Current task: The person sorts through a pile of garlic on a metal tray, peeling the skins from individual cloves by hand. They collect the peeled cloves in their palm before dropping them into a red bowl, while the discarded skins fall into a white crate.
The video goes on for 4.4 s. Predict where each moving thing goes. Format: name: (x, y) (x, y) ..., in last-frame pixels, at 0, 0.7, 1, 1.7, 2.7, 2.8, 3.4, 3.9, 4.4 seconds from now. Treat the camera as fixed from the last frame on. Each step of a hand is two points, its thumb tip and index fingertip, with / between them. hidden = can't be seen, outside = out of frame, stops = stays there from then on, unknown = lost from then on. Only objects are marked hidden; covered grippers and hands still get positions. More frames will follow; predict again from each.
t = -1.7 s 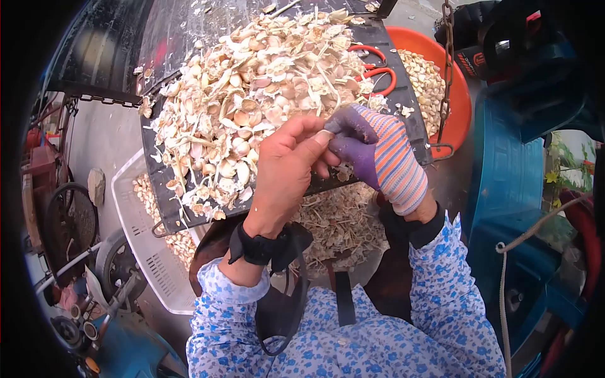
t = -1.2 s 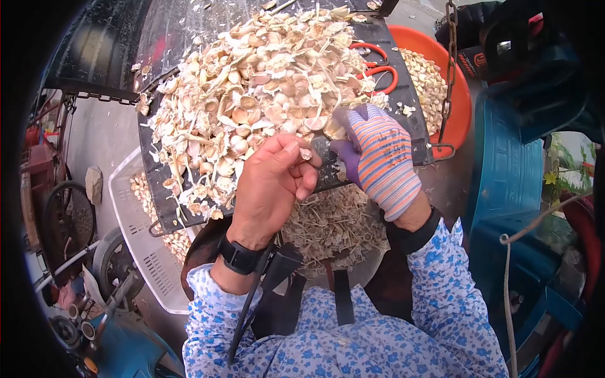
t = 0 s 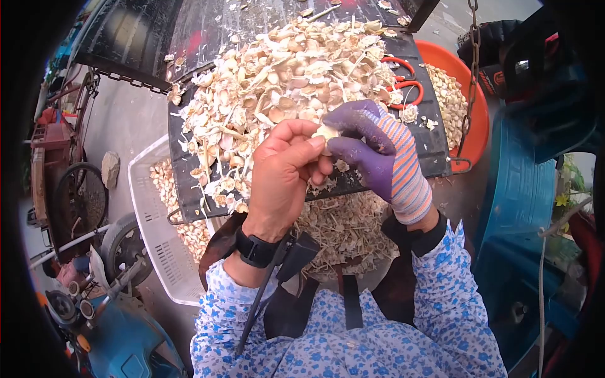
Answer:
plump garlic clove: (326, 134) (337, 146) (317, 127) (320, 135) hidden hidden hidden hidden hidden
left hand: (317, 139)/(317, 128) (344, 152)/(338, 140) (319, 124)/(316, 118) (313, 133)/(314, 124) (181, 147)/(192, 130) (131, 183)/(135, 174) (265, 184)/(265, 174) (271, 170)/(271, 161) (277, 161)/(271, 152)
right hand: (340, 146)/(337, 124) (337, 124)/(340, 123) (332, 122)/(335, 108) (324, 145)/(329, 124) (403, 91)/(405, 68) (352, 135)/(348, 111) (354, 165)/(344, 147) (303, 175)/(298, 157) (307, 161)/(302, 145)

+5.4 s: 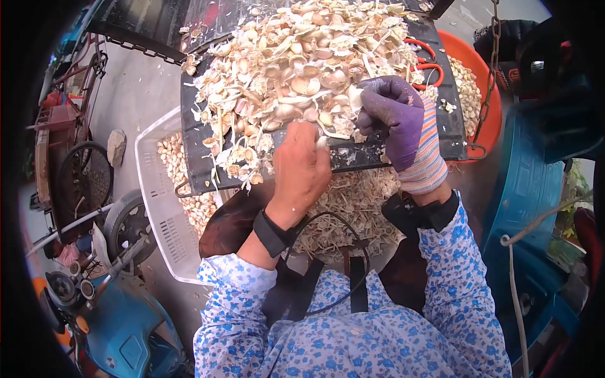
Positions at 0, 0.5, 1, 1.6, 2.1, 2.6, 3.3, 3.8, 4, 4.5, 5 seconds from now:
white garlic clove: (356, 98) (324, 126) (301, 123) (305, 132) hidden hidden hidden hidden hidden hidden hidden
left hand: (319, 146)/(316, 142) (312, 121)/(317, 117) (296, 124)/(298, 114) (301, 140)/(301, 123) outside (146, 167)/(134, 155) (201, 83)/(204, 75) (269, 128)/(279, 122) (290, 141)/(292, 138) (183, 141)/(180, 132) (226, 128)/(226, 125)
right hand: (365, 92)/(363, 93) (331, 122)/(328, 114) (315, 131)/(315, 113) (321, 104)/(315, 100) (289, 120)/(283, 114) (270, 173)/(255, 154) (277, 153)/(268, 132) (288, 140)/(288, 115) (301, 145)/(302, 134) (276, 201)/(276, 184) (257, 152)/(256, 131)

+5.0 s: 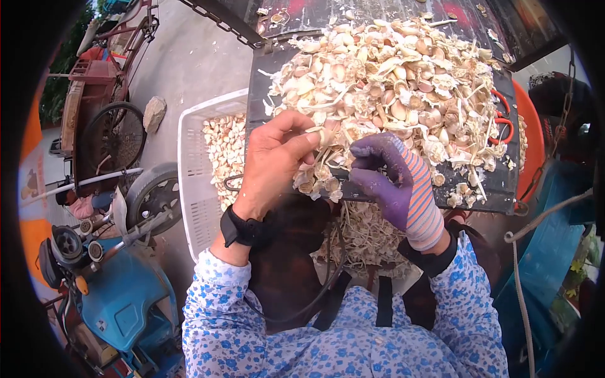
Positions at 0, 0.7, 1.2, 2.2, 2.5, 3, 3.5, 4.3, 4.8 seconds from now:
cream garlic clove: (320, 136) (396, 172) (411, 190) (399, 180) (388, 175) (394, 194) hidden hidden hidden
left hand: (316, 139)/(316, 134) (387, 178)/(394, 167) (400, 199)/(407, 189) (392, 178)/(393, 167) (377, 167)/(386, 164) (383, 166)/(400, 169) (401, 208)/(412, 157) (405, 157)/(429, 166) (415, 170)/(419, 166)
right hand: (354, 177)/(356, 154) (398, 181)/(402, 165) (413, 205)/(417, 185) (401, 191)/(405, 171) (394, 204)/(399, 187) (444, 175)/(437, 154) (414, 203)/(415, 190) (439, 169)/(439, 150) (421, 165)/(418, 155)

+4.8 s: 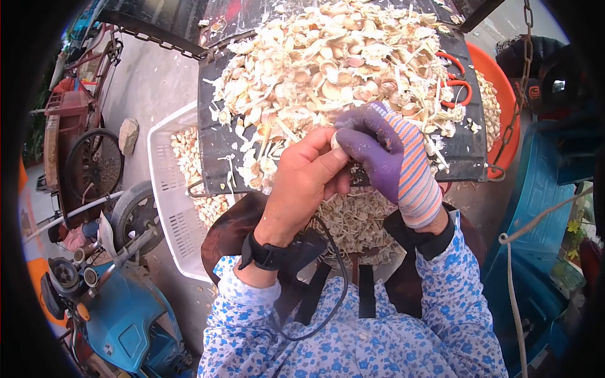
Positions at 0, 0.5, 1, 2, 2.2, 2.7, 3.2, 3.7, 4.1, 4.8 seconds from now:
cream garlic clove: (336, 141) (323, 145) hidden hidden hidden hidden hidden hidden hidden hidden
brownish garlic clove: hidden hidden hidden (265, 134) (286, 138) (309, 154) (334, 169) (248, 284) hidden hidden
left hand: (344, 146)/(351, 142) (322, 151)/(325, 138) (246, 148)/(242, 136) (254, 133)/(258, 123) (275, 144)/(283, 129) (307, 162)/(307, 145) (332, 179)/(334, 161) (254, 297)/(254, 275) outside outside
right hand: (346, 139)/(345, 130) (347, 127)/(342, 134) (299, 216)/(306, 202) (293, 142)/(293, 125) (294, 147)/(291, 124) (321, 164)/(319, 144) (347, 184)/(349, 160) (472, 287)/(495, 240) (212, 302)/(206, 259) (263, 297)/(252, 273)

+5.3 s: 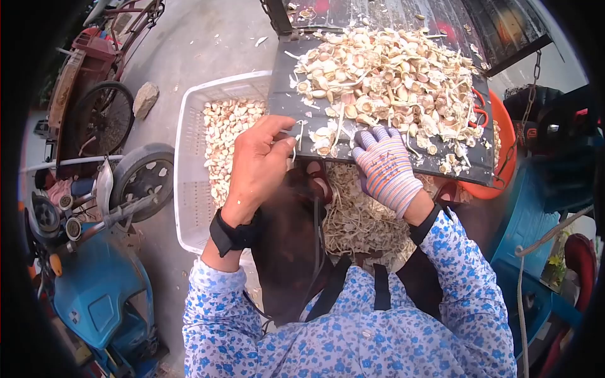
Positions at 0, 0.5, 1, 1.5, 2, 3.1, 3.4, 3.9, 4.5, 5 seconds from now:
left hand: (292, 142)/(293, 125) (335, 126)/(333, 120) (324, 139)/(318, 133) (318, 100)/(321, 91) (334, 102)/(336, 93) (318, 95)/(318, 89) (320, 119)/(326, 111) (336, 72)/(332, 65) (322, 61)/(321, 62) (329, 67)/(331, 63)
right hand: (362, 168)/(360, 153) (364, 139)/(366, 120) (383, 148)/(373, 139) (365, 141)/(365, 137) (375, 122)/(372, 115) (373, 126)/(375, 113) (418, 136)/(416, 123) (449, 102)/(447, 92) (512, 122)/(506, 115) (490, 131)/(492, 123)

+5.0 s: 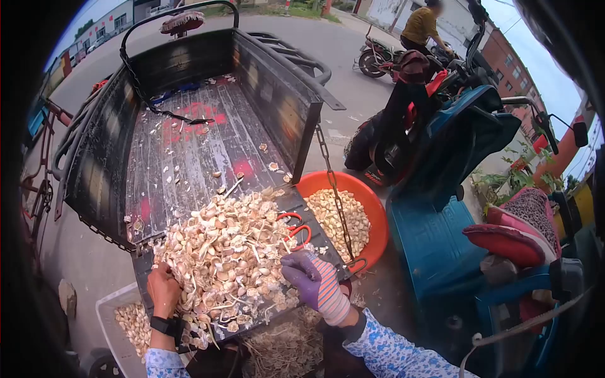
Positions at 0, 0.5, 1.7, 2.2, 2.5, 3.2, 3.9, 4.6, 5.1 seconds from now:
left hand: (167, 278)/(168, 272) (180, 295)/(179, 291) outside outside outside outside outside/(291, 360) (354, 258)/(347, 245) (240, 338)/(236, 330)
right hand: (285, 273)/(285, 262) (328, 297)/(322, 289) outside outside outside outside outside/(281, 370) (365, 267)/(366, 255) (366, 253)/(358, 248)

